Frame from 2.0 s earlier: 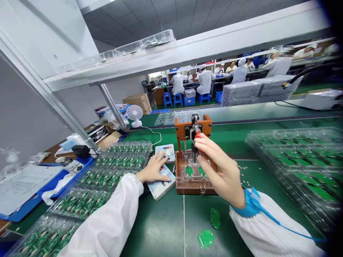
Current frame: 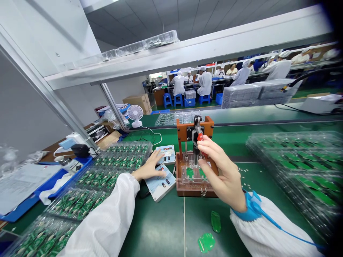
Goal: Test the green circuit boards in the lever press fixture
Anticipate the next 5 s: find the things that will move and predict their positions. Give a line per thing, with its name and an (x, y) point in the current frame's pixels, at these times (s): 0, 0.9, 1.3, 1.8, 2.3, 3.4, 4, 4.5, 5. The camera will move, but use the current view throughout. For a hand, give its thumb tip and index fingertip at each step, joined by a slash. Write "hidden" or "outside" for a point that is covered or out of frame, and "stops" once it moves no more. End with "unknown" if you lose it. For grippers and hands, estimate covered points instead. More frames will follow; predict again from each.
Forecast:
red-handled press lever: (200, 138) (201, 137) (201, 138) (201, 137) (201, 137) (201, 138) (200, 139) (202, 143) (198, 93)
left hand: (167, 175)/(165, 154) (151, 149)/(147, 153) (152, 149)/(148, 154) (152, 150)/(149, 154) stops
right hand: (202, 161)/(198, 146) (202, 162)/(198, 146) (202, 162)/(198, 146) (202, 162)/(198, 146) (202, 162)/(198, 146) (202, 162)/(198, 147) (204, 158)/(198, 145) (206, 153)/(194, 151) (195, 77)/(186, 82)

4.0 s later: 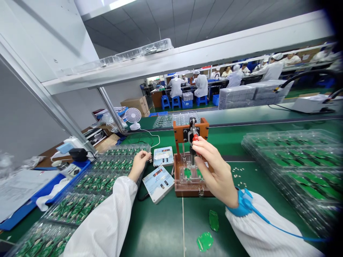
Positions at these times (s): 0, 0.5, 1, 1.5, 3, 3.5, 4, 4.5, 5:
red-handled press lever: (195, 140) (197, 144) (192, 96) (190, 104) stops
green circuit board: (199, 173) (199, 173) (199, 173) (199, 173) outside outside hidden hidden hidden
left hand: (152, 153)/(149, 157) (152, 153)/(149, 157) (152, 153)/(149, 157) (177, 166)/(178, 163) unknown
right hand: (199, 158)/(193, 146) (201, 153)/(190, 152) (189, 82)/(181, 86) (213, 155)/(209, 154) outside outside outside (227, 240)/(222, 234) (215, 230)/(213, 220)

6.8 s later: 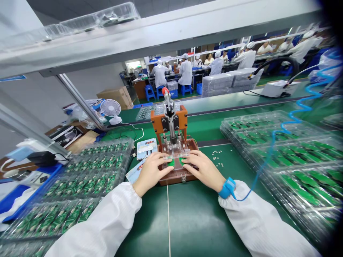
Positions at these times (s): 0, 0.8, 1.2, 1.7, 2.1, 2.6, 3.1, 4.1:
red-handled press lever: (166, 91) (165, 91) (163, 109) (170, 132) stops
green circuit board: (183, 161) (176, 163) (176, 163) (176, 163) hidden hidden hidden hidden
left hand: (173, 166)/(172, 162) (155, 156)/(157, 151) (146, 151)/(149, 148) (146, 149)/(148, 147) (154, 162)/(150, 147) (153, 176)/(151, 152) (152, 175)/(149, 150) (148, 180)/(148, 153)
right hand: (184, 165)/(181, 164) (163, 76)/(163, 89) (169, 109)/(153, 93) (175, 146)/(165, 133) (173, 151)/(169, 133) (173, 153)/(169, 133) stops

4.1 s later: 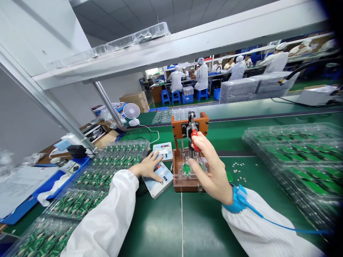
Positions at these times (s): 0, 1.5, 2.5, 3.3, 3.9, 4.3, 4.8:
left hand: (163, 183)/(163, 156) (142, 146)/(143, 146) (140, 147)/(141, 147) (144, 146)/(142, 147) (144, 147)/(143, 146) (140, 147)/(141, 148) (145, 147)/(145, 146)
right hand: (193, 160)/(195, 140) (197, 157)/(193, 140) (196, 158)/(193, 141) (196, 158)/(193, 141) (196, 159)/(193, 141) (195, 159)/(193, 140) (196, 150)/(189, 140)

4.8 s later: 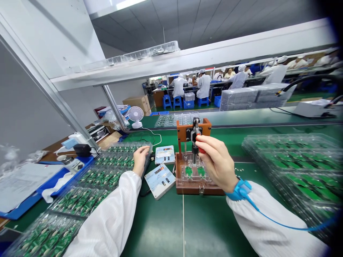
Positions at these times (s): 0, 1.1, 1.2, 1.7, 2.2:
red-handled press lever: (200, 142) (193, 105) stops
left hand: (149, 148)/(149, 147) (148, 147)/(148, 148) (149, 146)/(150, 147) (184, 166)/(186, 164) (186, 169)/(185, 166)
right hand: (200, 153)/(196, 142) (191, 99)/(189, 107) (194, 100)/(193, 105) (206, 167)/(203, 165) (204, 171)/(200, 165)

